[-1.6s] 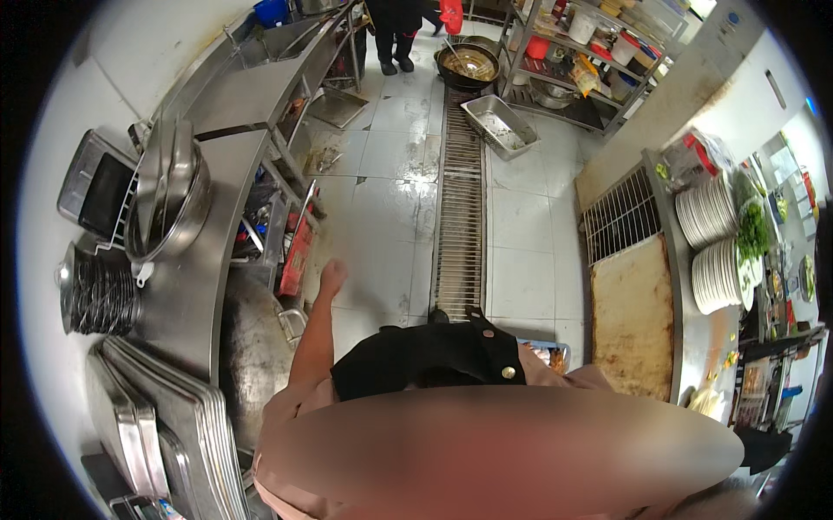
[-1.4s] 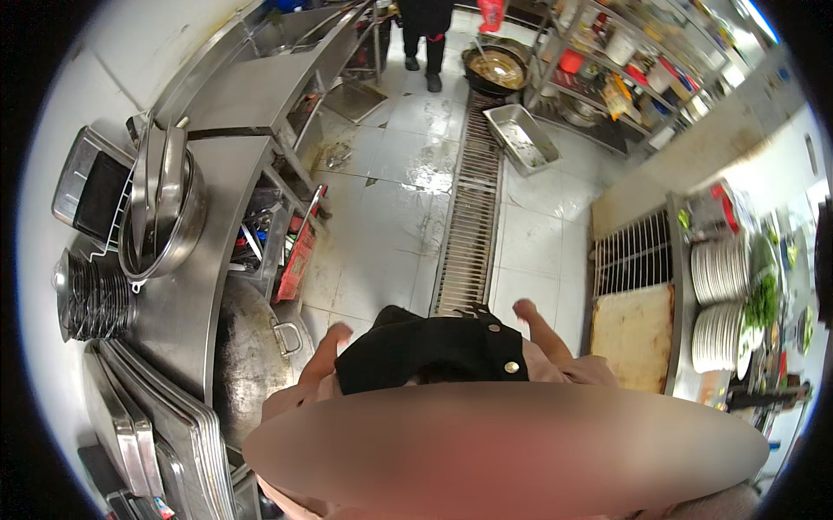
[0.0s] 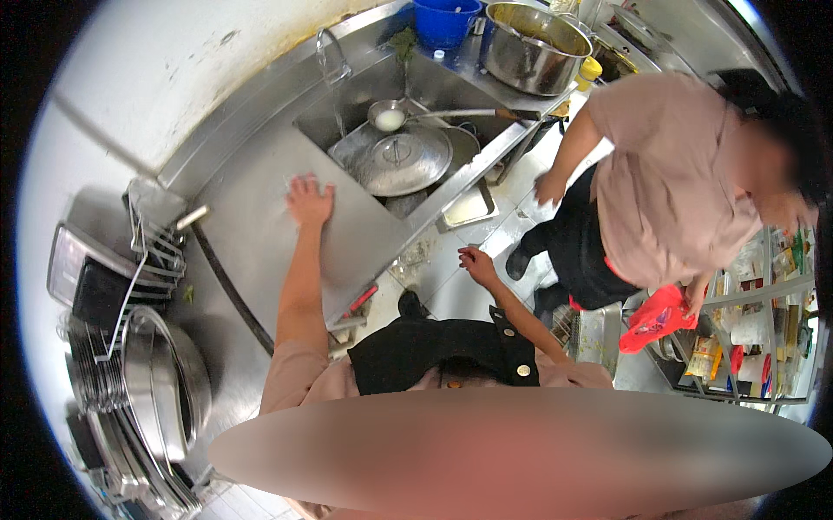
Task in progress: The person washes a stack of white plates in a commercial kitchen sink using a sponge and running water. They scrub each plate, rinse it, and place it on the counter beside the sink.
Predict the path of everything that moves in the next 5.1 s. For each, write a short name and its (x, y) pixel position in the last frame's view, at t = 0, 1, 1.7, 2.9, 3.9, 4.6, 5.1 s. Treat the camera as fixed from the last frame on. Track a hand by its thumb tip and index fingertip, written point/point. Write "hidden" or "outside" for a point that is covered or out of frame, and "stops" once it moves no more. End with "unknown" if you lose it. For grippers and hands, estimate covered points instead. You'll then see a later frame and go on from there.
round metal pot lid: (402, 159) (408, 170) (387, 148) (393, 155) (393, 155) (384, 157) (385, 124)
left hand: (330, 186)/(310, 174) (402, 171)/(393, 176) (385, 152)/(381, 156) (449, 231)/(447, 226) (433, 284)/(429, 278) (359, 201)/(327, 193) (304, 199)/(290, 202)
right hand: (463, 255)/(460, 250) (479, 128)/(477, 124) (539, 284)/(543, 287) (505, 207)/(496, 207) (496, 221)/(488, 224) (411, 121)/(412, 123) (411, 75)/(410, 82)

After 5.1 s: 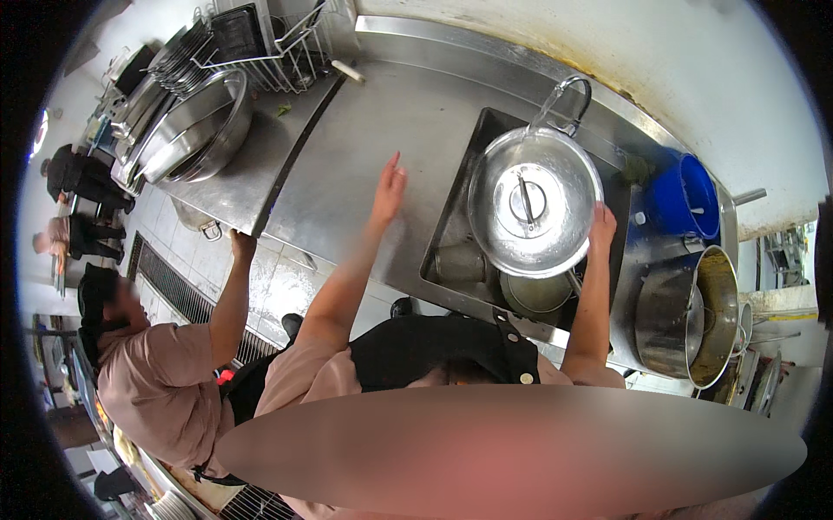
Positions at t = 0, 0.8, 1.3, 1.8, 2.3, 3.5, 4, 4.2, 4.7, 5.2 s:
round metal pot lid: (534, 203) (514, 212) stops
stack of white plates: hidden hidden hidden (339, 222) (339, 222) (339, 222) (370, 161) (424, 163) (534, 175) (513, 166)
white plate: hidden hidden hidden (332, 215) (332, 215) (332, 215) (367, 147) (428, 147) (543, 158) (520, 141)
left hand: (403, 169)/(401, 155) (459, 191)/(463, 164) (462, 194)/(466, 165) (462, 194)/(455, 157) (458, 245)/(456, 210) (263, 207)/(281, 191) (327, 169)/(342, 164) (379, 162)/(393, 158) (491, 157)/(494, 161) (479, 161)/(480, 162)
right hand: (599, 202)/(593, 204) (663, 378)/(668, 343) (606, 479)/(624, 452) (605, 209)/(588, 198) (528, 105)/(516, 102) (450, 111)/(445, 106) (392, 133)/(389, 143) (457, 142)/(445, 147) (553, 161)/(539, 163) (505, 144)/(511, 142)

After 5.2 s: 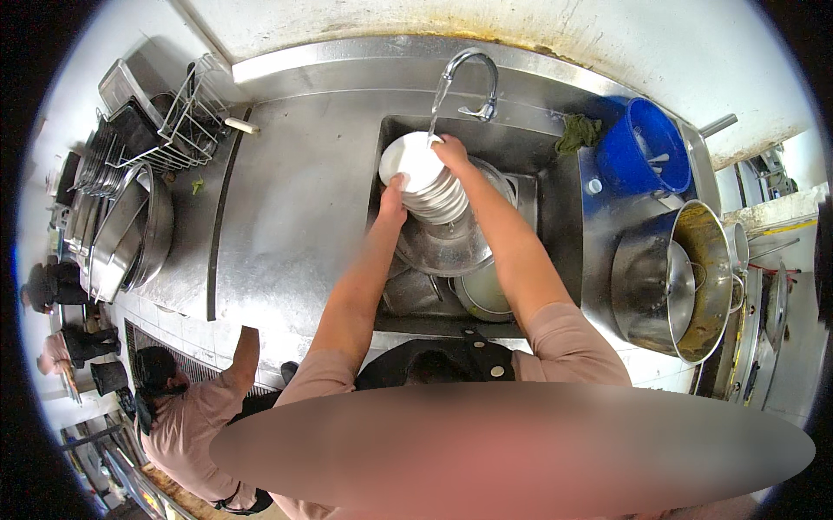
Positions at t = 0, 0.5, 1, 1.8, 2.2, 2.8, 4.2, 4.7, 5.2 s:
white plate: (411, 161) (427, 162) (439, 162) (443, 171) (412, 188) (424, 211) (404, 199) (405, 183) (401, 183)
yellow sponge: hidden hidden hidden (413, 144) (408, 142) (399, 139) hidden (405, 188) (437, 133)
left hand: (400, 174)/(403, 173) (403, 178)/(381, 172) (401, 163)/(386, 156) (427, 170)/(420, 148) (417, 190)/(412, 160) (408, 179)/(413, 171) (408, 194)/(410, 177) (384, 162)/(393, 160) (386, 154)/(395, 157)
right hand: (422, 147)/(430, 140) (601, 106)/(620, 110) (624, 144)/(630, 148) (411, 146)/(415, 121) (426, 121)/(427, 124) (397, 154)/(397, 135) (417, 135)/(417, 134) (408, 172)/(411, 171) (429, 155)/(431, 146)

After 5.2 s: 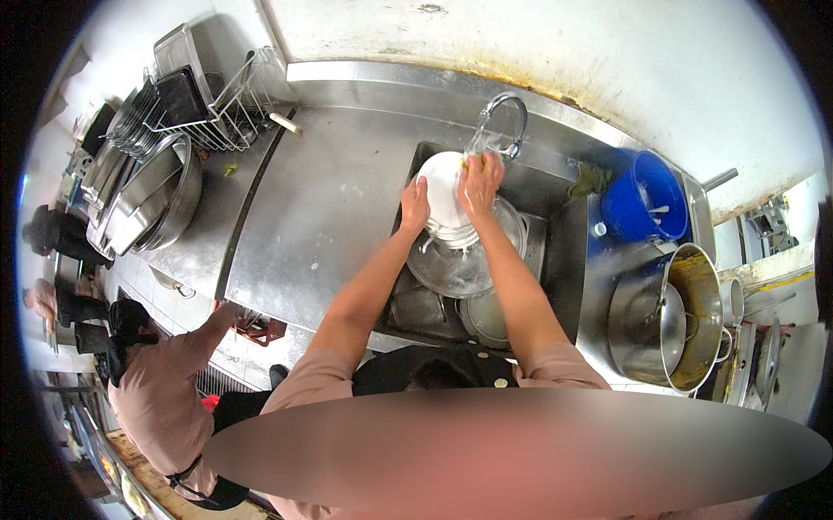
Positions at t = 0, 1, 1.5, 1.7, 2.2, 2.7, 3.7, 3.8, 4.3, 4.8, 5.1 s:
white plate: (448, 188) (454, 177) (462, 190) (463, 187) (465, 180) (458, 187) (469, 188) (470, 189) (478, 181) (407, 151) (272, 194)
yellow sponge: (467, 162) (474, 186) (456, 143) (452, 143) (441, 141) (453, 213) (494, 205) (493, 211) (504, 199) (475, 172) (463, 170)
left hand: (419, 174)/(425, 179) (431, 158)/(456, 174) (439, 183)/(451, 183) (453, 191)/(453, 182) (457, 184)/(454, 170) (434, 156)/(454, 168) (458, 168)/(454, 147) (473, 171)/(474, 147) (479, 156)/(477, 140) (385, 143)/(376, 132) (255, 210)/(247, 210)
right hand: (458, 182)/(461, 173) (476, 180)/(473, 164) (450, 144)/(455, 147) (426, 163)/(436, 162) (447, 139)/(449, 138) (441, 208)/(455, 192) (493, 187)/(484, 193) (498, 195)/(486, 198) (506, 185)/(495, 186) (462, 175)/(473, 172) (454, 182)/(467, 167)

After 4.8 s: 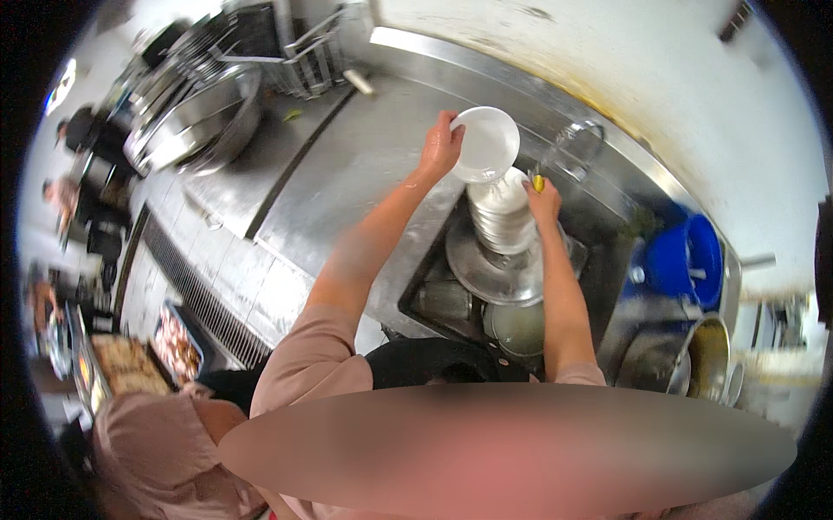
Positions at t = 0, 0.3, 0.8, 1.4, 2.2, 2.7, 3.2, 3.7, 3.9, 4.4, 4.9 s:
white plate: (482, 144) (331, 149) (272, 173) stops
white plate: (498, 191) (498, 191) (498, 191) (498, 191) (509, 191) (504, 190) (496, 188) (502, 191) (519, 194) (520, 203) (528, 200)
yellow sponge: (538, 183) (525, 178) (508, 181) (532, 187) (532, 207) (686, 249) hidden hidden hidden hidden (608, 224)
left hand: (461, 130)/(454, 117) (310, 160)/(300, 158) (263, 185)/(255, 189) (456, 197)/(456, 181) (492, 193)/(477, 172) (485, 193)/(484, 182) (474, 194)/(473, 172) (485, 189)/(484, 175) (500, 195)/(502, 176) (503, 201)/(504, 187) (511, 204)/(514, 186)
right hand: (524, 183)/(535, 183) (512, 187)/(529, 176) (503, 186)/(518, 174) (525, 189)/(537, 185) (526, 209)/(542, 204) (691, 232)/(693, 235) (657, 261)/(657, 263) (652, 267)/(653, 269) (656, 270)/(655, 272) (666, 267)/(665, 268) (599, 206)/(609, 179)

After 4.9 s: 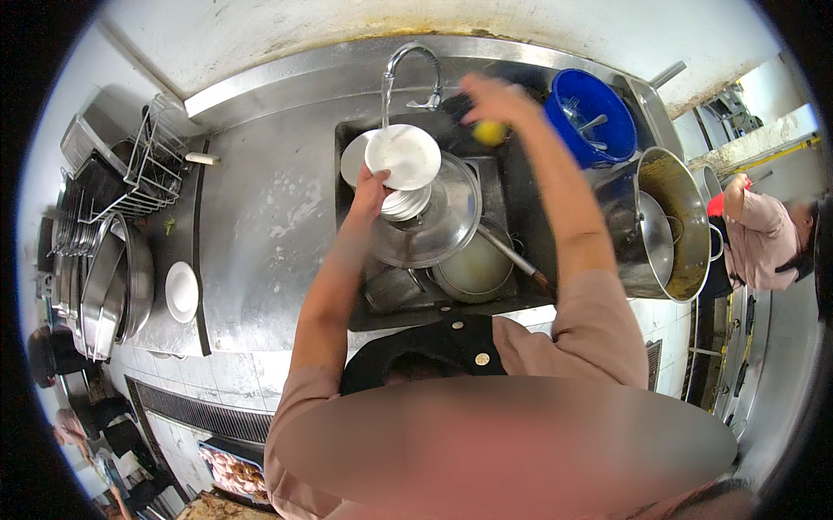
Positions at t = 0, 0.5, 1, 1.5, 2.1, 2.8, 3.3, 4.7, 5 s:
white plate: (402, 157) (395, 171) (393, 172) (393, 186) (382, 176) (378, 186) (362, 165) (388, 185) (376, 172)
dark scouring pad: hidden (369, 168) (383, 140) (379, 139) (375, 138) (377, 162) (359, 182) (341, 169) (348, 160)
left hand: (389, 172)/(382, 153) (378, 187)/(369, 166) (380, 191)/(374, 166) (375, 193)/(375, 179) (373, 190)/(372, 178) (344, 180)/(354, 177) (334, 170)/(342, 168) (367, 197)/(367, 176) (373, 195)/(368, 171)
right hand: (470, 120)/(465, 89) (371, 180)/(365, 156) (374, 139)/(377, 135) (350, 160)/(359, 159) (357, 132)/(373, 129) (373, 182)/(365, 171) (365, 183)/(352, 175) (335, 166)/(343, 150) (344, 149)/(354, 138)

